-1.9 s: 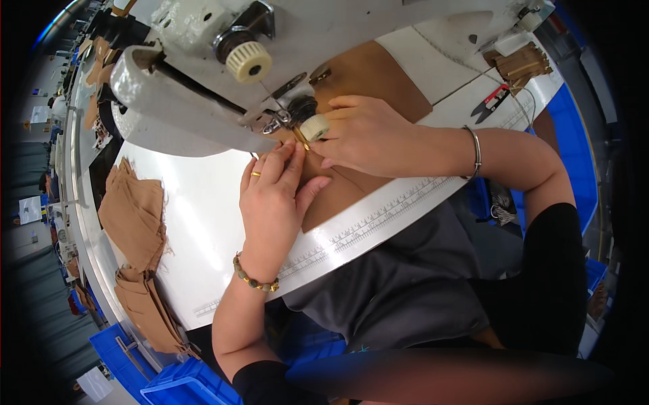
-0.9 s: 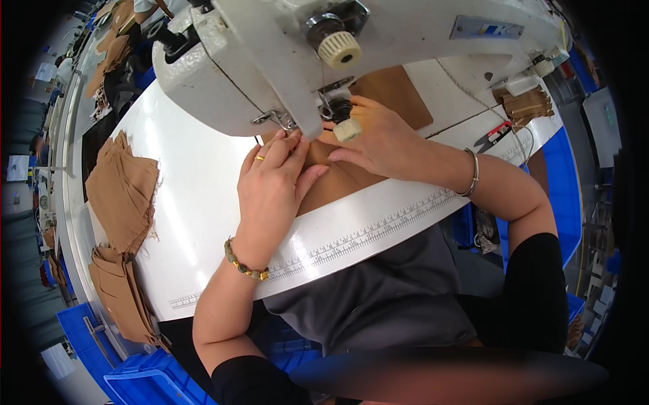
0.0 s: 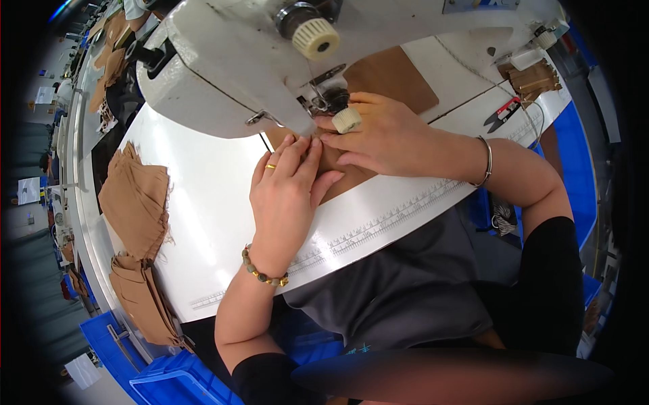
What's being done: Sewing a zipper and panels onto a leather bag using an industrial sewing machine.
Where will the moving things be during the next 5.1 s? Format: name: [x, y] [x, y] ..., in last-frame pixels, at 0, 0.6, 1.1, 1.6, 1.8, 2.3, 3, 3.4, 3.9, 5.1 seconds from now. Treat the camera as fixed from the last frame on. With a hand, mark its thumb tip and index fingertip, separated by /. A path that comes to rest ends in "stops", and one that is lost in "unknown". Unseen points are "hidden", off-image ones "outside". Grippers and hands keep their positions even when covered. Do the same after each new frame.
brown leather panel with gold zipper: [355, 127] [354, 117] [356, 115] [368, 110] [400, 116] [396, 128] [385, 139] [384, 136] [383, 133] [384, 125]
left hand: [335, 173]/[315, 139] [330, 159]/[310, 133] [327, 158]/[310, 133] [312, 152]/[294, 134] [296, 146]/[278, 127] [306, 156]/[301, 135] [336, 183]/[312, 140] [331, 177]/[310, 135] stops
right hand: [342, 161]/[333, 140] [335, 148]/[329, 131] [333, 147]/[327, 130] [335, 163]/[324, 139] [342, 201]/[320, 168] [332, 220]/[312, 177] [350, 173]/[326, 131] [348, 167]/[324, 126] [349, 164]/[324, 125] [341, 73]/[340, 71]

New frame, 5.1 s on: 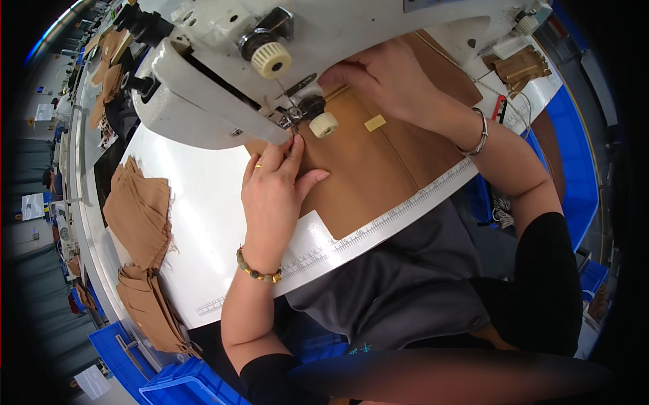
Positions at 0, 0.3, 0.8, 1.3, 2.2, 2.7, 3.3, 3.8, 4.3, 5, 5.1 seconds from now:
brown leather panel with gold zipper: [370, 127] [369, 126] [369, 118] [369, 108] [371, 162] [387, 185] [392, 187] [392, 193] [389, 194] [562, 122] [572, 130]
red and black thread snips: [499, 109] [499, 109] [499, 109] [499, 109] [499, 100] [498, 96] [407, 112] [332, 135] [428, 78] [476, 73] [476, 73]
left hand: [323, 175]/[297, 139] [322, 177]/[300, 141] [319, 173]/[295, 137] [316, 172]/[294, 137] [337, 230]/[311, 184] [360, 259]/[335, 219] [363, 256]/[339, 219] [363, 263]/[342, 225] [360, 270]/[337, 232] [330, 277]/[271, 222] [331, 275]/[272, 220]
right hand: [322, 80]/[323, 78] [328, 90]/[339, 88] [346, 247]/[344, 233] [218, 237]/[213, 114] [489, 124]/[477, 114] [502, 100]/[499, 84] [420, 119]/[430, 99] [341, 144]/[350, 123] [431, 86]/[436, 72] [598, 150]/[606, 147] unknown

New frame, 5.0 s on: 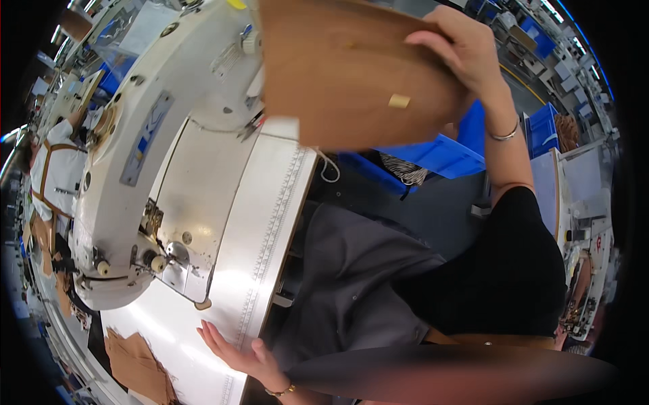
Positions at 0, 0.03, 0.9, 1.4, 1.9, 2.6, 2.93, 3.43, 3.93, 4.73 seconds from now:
brown leather panel with gold zipper: [365, 71] [382, 65] [386, 97] [386, 97] hidden hidden hidden hidden hidden hidden
brown zipper with gold teeth: hidden hidden [296, 69] [300, 68] [265, 131] [237, 285] [247, 290] [252, 290] [252, 288] [256, 246]
brown lining fabric piece: [138, 367] [138, 367] [138, 367] [138, 367] [138, 367] [138, 367] [138, 367] [132, 360] [132, 360] [244, 277]
left hand: [257, 341]/[205, 326] [258, 339]/[205, 325] [254, 330]/[211, 320] [258, 325]/[215, 318] [249, 316]/[213, 307] [177, 289]/[170, 286] [180, 280]/[173, 261] [140, 361]/[142, 365] [131, 372]/[131, 366] [227, 299]/[219, 306]
right hand: [393, 59]/[403, 44] [413, 45]/[424, 33] [320, 56]/[311, 51] [318, 41]/[308, 36] [272, 117]/[256, 116] [241, 286]/[233, 285] [240, 286]/[225, 291] [236, 291]/[223, 289] [234, 291]/[219, 291] [224, 253]/[207, 263]

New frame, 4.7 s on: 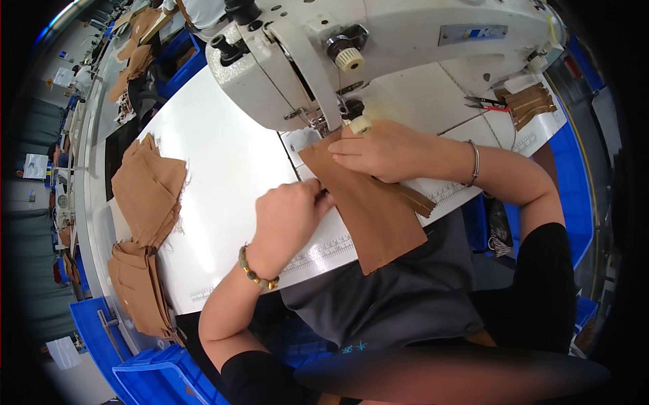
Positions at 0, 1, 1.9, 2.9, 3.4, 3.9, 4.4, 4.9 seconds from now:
brown zipper with gold teeth: [393, 186] [388, 182] [383, 175] [401, 225] [369, 210] [367, 203] stops
brown lining fabric piece: [365, 202] [374, 204] [378, 191] [371, 179] [373, 178] [378, 188] stops
left hand: [324, 206]/[311, 206] [331, 191]/[322, 156] [330, 191]/[327, 159] [341, 205]/[343, 175] [343, 194]/[329, 153] [344, 199]/[324, 150] [342, 200]/[326, 152] [338, 200]/[326, 152]
right hand: [364, 166]/[339, 160] [355, 159]/[334, 151] [350, 149]/[331, 144] [406, 265]/[403, 248] [384, 192]/[369, 181] [359, 176]/[340, 166] [355, 169]/[348, 160] [352, 170]/[346, 160]

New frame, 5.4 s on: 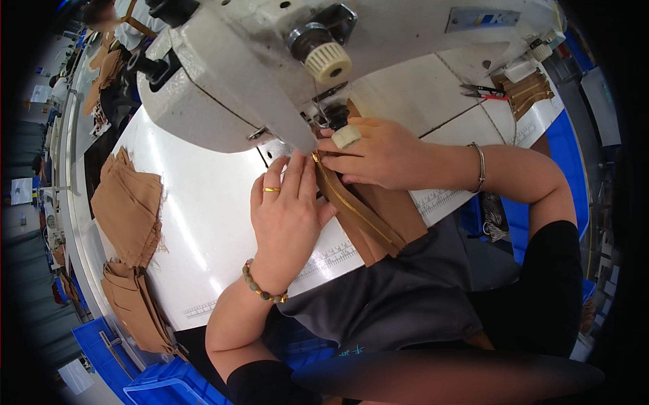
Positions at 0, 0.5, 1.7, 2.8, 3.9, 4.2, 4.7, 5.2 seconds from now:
brown zipper with gold teeth: [352, 206] [348, 203] [345, 195] [333, 190] [339, 192] [347, 194] [345, 189] [343, 190]
brown lining fabric piece: [372, 192] [370, 193] [363, 177] [363, 180] [367, 190] [370, 185] stops
brown leather panel with slot: [135, 308] [135, 308] [135, 308] [135, 308] [135, 308] [135, 308] [133, 312] [116, 332]
left hand: [326, 203]/[307, 156] [322, 197]/[304, 151] [329, 202]/[331, 165] [347, 244]/[354, 222] [352, 253]/[358, 226] [218, 271]/[194, 256] [136, 304]/[135, 304] [135, 356]/[126, 342]
right hand: [346, 181]/[326, 162] [344, 184]/[328, 157] [377, 216]/[361, 188] [376, 267]/[369, 251] [346, 204]/[320, 161] [352, 205]/[321, 156] [348, 206]/[322, 154] [342, 203]/[320, 155]

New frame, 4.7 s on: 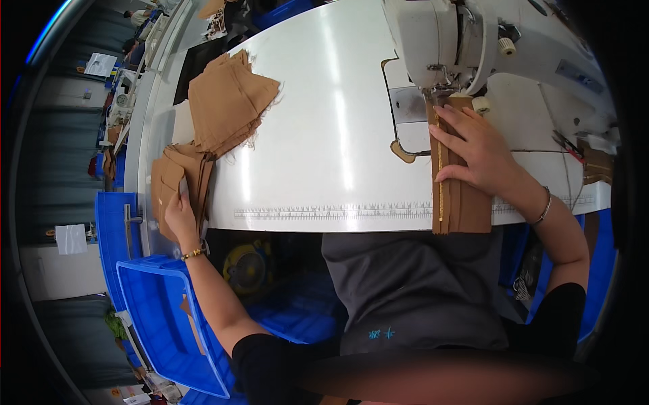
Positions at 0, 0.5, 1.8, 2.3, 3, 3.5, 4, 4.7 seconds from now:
brown zipper with gold teeth: [441, 165] [439, 165] [445, 180] [442, 170] [444, 170] [445, 170] [436, 152] [434, 164]
brown lining fabric piece: [462, 167] [460, 170] [473, 172] [475, 173] [477, 170] [477, 170] [479, 160] [476, 157]
brown leather panel with slot: [176, 194] [176, 180] [438, 201] [441, 197] [442, 191] [435, 192] [426, 177] [426, 172]
left hand: [184, 189]/[182, 190] [177, 213]/[175, 198] [442, 196]/[454, 143] [452, 180]/[450, 121] [430, 150]/[433, 112] [432, 146]/[431, 110] [412, 106]/[404, 93] [419, 151]/[421, 119]

